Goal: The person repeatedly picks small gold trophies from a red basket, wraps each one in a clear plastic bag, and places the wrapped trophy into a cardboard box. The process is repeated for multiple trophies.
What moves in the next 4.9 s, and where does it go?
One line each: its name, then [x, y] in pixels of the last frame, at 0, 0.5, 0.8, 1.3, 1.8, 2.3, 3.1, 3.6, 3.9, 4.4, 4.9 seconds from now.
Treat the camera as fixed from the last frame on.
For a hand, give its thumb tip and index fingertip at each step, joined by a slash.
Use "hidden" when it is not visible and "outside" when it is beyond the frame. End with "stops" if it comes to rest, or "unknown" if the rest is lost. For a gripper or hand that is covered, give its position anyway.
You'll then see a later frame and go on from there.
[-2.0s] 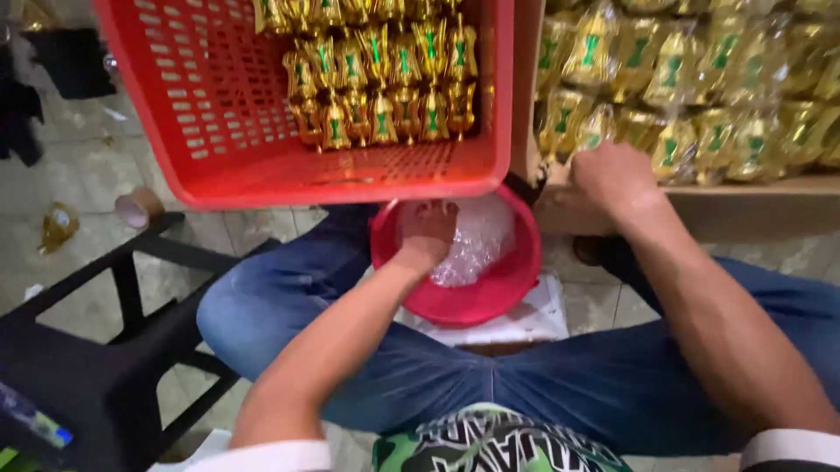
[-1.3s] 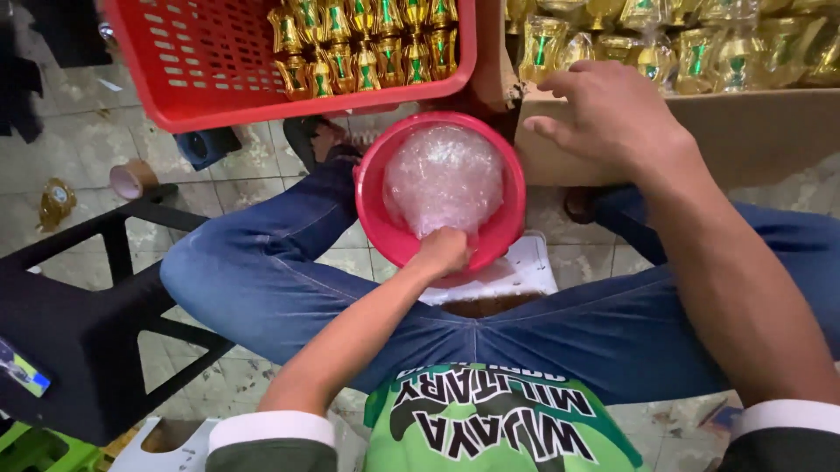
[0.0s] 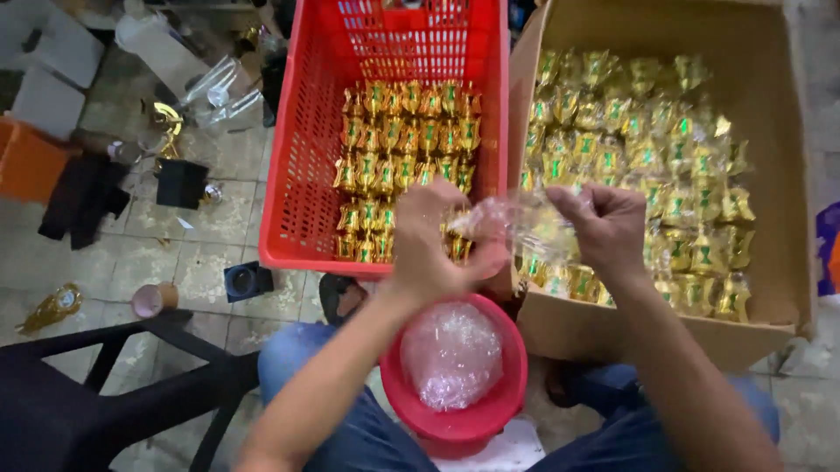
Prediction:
clear plastic bag: [512, 223] [504, 210] [497, 179] [543, 187] [523, 197] [513, 199] [502, 190] [531, 195] [524, 185] [548, 184] [504, 270]
left hand: [510, 249]/[468, 211] [477, 225]/[467, 228] [490, 223]/[482, 185] [461, 164]/[446, 145] [452, 190]/[449, 159] [432, 162]/[441, 168] [411, 152]/[419, 164] [455, 164]/[444, 159] [426, 155]/[438, 156] [451, 174]/[439, 175] [517, 276]/[536, 206]
right hand: [548, 188]/[580, 231] [518, 223]/[534, 227] [530, 195]/[539, 196] [592, 184]/[607, 179] [559, 203]/[564, 214] [571, 208]/[580, 219] [570, 201]/[642, 161] [602, 178]/[582, 197] [562, 234]/[576, 193] [613, 197]/[605, 214] [531, 236]/[541, 256]

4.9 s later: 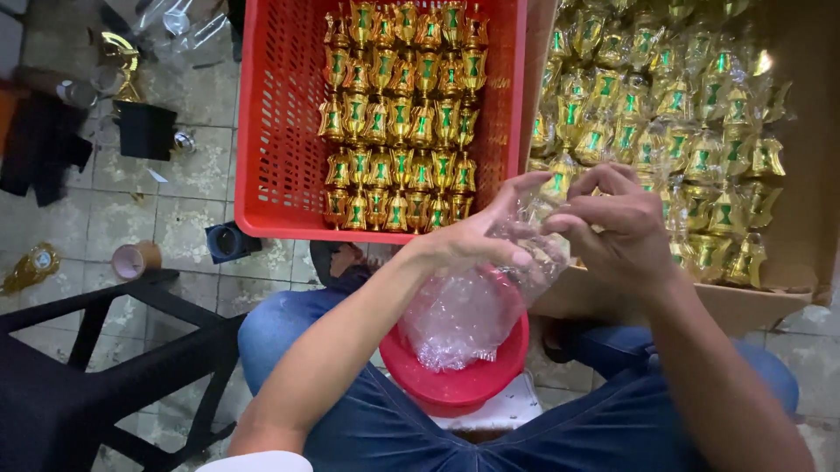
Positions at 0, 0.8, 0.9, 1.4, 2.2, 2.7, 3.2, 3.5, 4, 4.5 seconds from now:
clear plastic bag: [518, 256] [540, 304] [535, 305] [541, 335] [496, 286] [512, 261] [538, 314] [544, 311] [533, 307] [538, 312]
small gold trophy with green emblem: [467, 125] [467, 125] [467, 125] [467, 125] [449, 130] [510, 66] [574, 210] [562, 210] stops
left hand: [537, 272]/[558, 178] [544, 307]/[575, 220] [547, 311]/[579, 226] [517, 365]/[559, 304] [465, 290]/[485, 288] [507, 272]/[512, 200] [570, 301]/[563, 218] [566, 255]/[577, 219] [550, 221]/[522, 269] [558, 231]/[548, 255]
right hand: [552, 217]/[560, 237] [602, 244]/[573, 230] [671, 172]/[620, 195] [421, 106]/[435, 105] [438, 129]/[445, 102] [490, 67]/[518, 6] [587, 225]/[618, 167] [572, 219]/[601, 164] [530, 264]/[604, 145] [543, 275]/[595, 147]

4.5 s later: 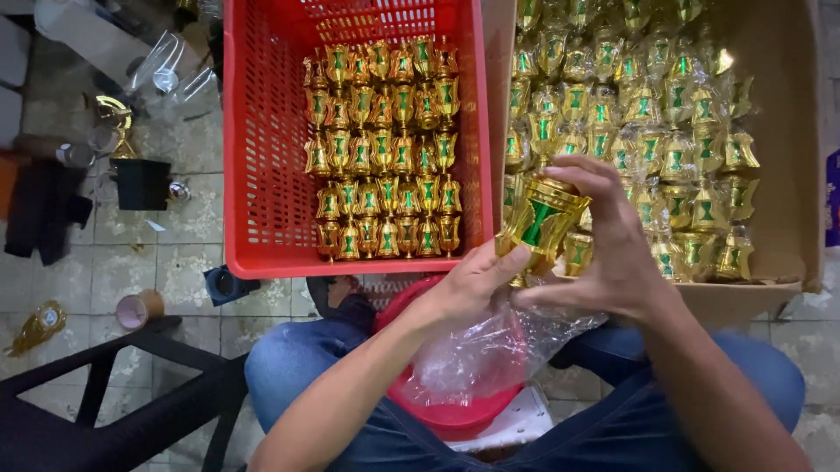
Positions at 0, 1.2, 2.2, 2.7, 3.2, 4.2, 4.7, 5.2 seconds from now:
clear plastic bag: [518, 334] [502, 309] [519, 290] [516, 315] [521, 340] [510, 277] [509, 291] [499, 294]
small gold trophy with green emblem: [541, 223] [564, 260] [562, 226] [549, 239] [521, 238] [538, 244] [521, 251] [511, 272]
left hand: [527, 254]/[525, 276] [496, 234]/[520, 246] [523, 267]/[517, 220] [526, 271]/[516, 202] [520, 253]/[508, 192] [526, 279]/[509, 221] [523, 266]/[512, 207] [505, 242]/[520, 221]
right hand: [518, 298]/[550, 173] [571, 266]/[576, 206] [563, 233]/[583, 185] [547, 245]/[550, 195] [525, 280]/[535, 197] [533, 267]/[539, 214] [540, 269]/[536, 214] [563, 235]/[556, 245]

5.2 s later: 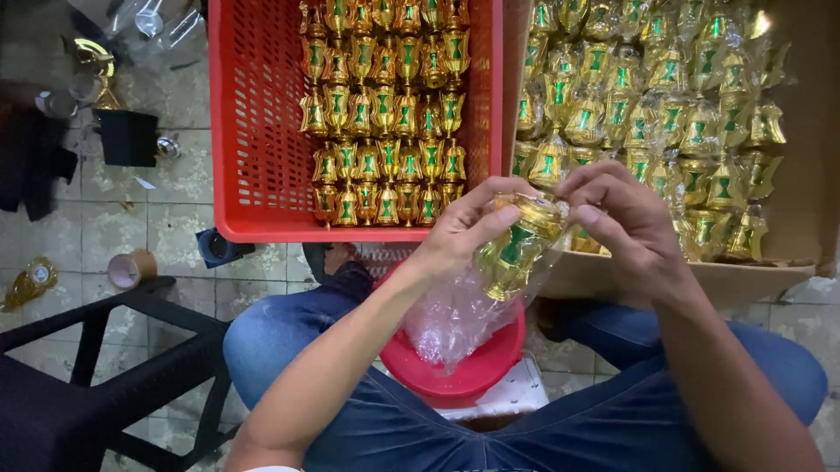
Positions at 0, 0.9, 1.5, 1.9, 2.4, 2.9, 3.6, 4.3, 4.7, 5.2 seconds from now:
clear plastic bag: [505, 269] [542, 233] [548, 225] [540, 220] [544, 185] [525, 201] [529, 181] [531, 215] [497, 222] [479, 245]
small gold trophy with green emblem: [517, 245] [523, 237] [526, 233] [502, 225] [514, 218] [526, 229] [524, 223] [531, 252] [510, 249] [493, 264]
left hand: [515, 212]/[533, 190] [512, 251]/[516, 244] [504, 281]/[495, 164] [522, 254]/[492, 193] [522, 249]/[504, 190] [527, 271]/[513, 200] [518, 256]/[511, 186] [521, 271]/[532, 213] [474, 190]/[449, 218] [469, 215]/[454, 242]
right hand: [579, 208]/[569, 218] [586, 207]/[599, 201] [560, 240]/[561, 221] [612, 266]/[621, 217] [685, 200]/[677, 198] [515, 267]/[529, 224] [506, 257]/[523, 200] [512, 261]/[518, 222] [493, 273]/[491, 244] [489, 286]/[466, 255]

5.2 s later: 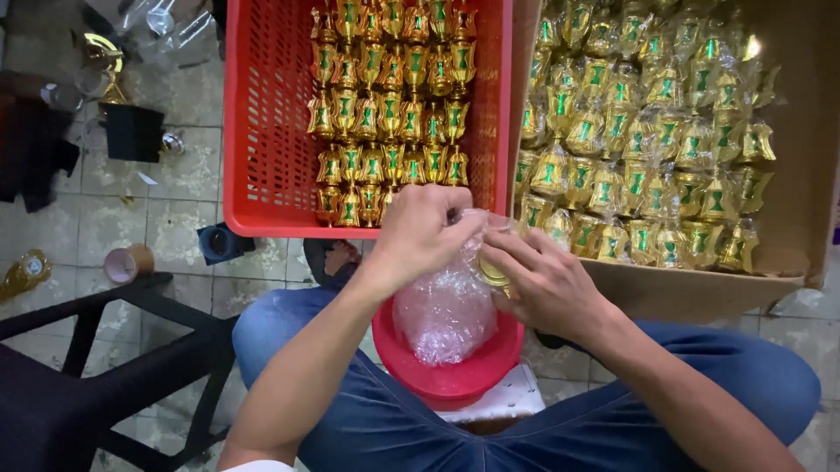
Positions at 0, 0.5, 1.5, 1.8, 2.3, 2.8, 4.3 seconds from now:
clear plastic bag: [486, 243] [552, 236] [493, 252] [508, 262] [546, 236] [544, 234] [549, 255]
small gold trophy with green emblem: [499, 262] [540, 258] [497, 282] [504, 286] [527, 255] [527, 250] [537, 262]
left hand: [478, 213]/[463, 238] [529, 274]/[531, 251] [490, 238]/[477, 240] [519, 234]/[511, 234] [515, 314]/[535, 194] [506, 301]/[514, 214] [506, 285]/[528, 224]
right hand: [493, 284]/[473, 252] [512, 277]/[537, 224] [508, 295]/[485, 265] [501, 281]/[491, 268] [512, 289]/[526, 218] [535, 279]/[531, 215] [585, 221]/[575, 224]

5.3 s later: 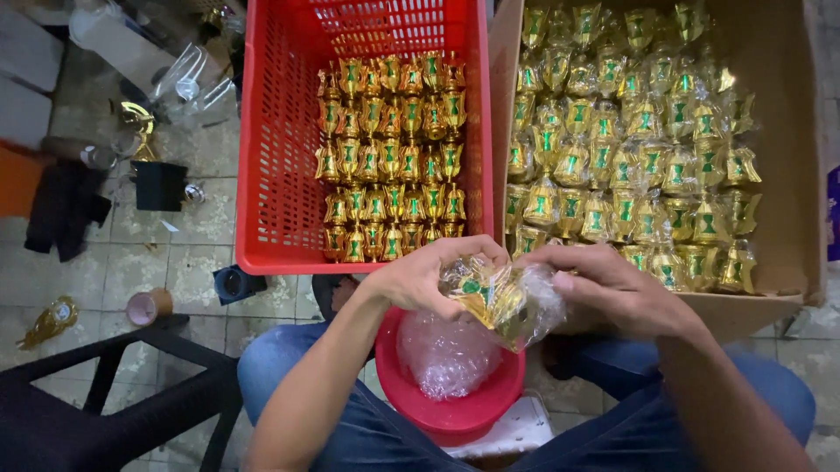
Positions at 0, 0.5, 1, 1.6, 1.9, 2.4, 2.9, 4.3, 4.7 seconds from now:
clear plastic bag: [512, 299] [500, 303] [506, 295] [505, 290] [518, 266] [499, 251] [509, 269] [508, 257] [508, 267]
small gold trophy with green emblem: [491, 295] [489, 302] [492, 295] [500, 290] [513, 268] [493, 255] [505, 270] stops
left hand: [464, 311]/[502, 269] [465, 321]/[504, 281] [466, 309]/[508, 266] [471, 315]/[498, 254] [528, 339]/[513, 223] [526, 275]/[486, 215] [530, 304]/[507, 221] [539, 283]/[492, 223] [536, 298]/[502, 233]
right hand: [555, 274]/[510, 277] [532, 291]/[557, 296] [541, 295]/[514, 279] [523, 281]/[509, 278] [548, 259]/[556, 267] [525, 255]/[517, 268] [541, 255]/[512, 241] [537, 247]/[548, 263] [535, 248]/[515, 243]

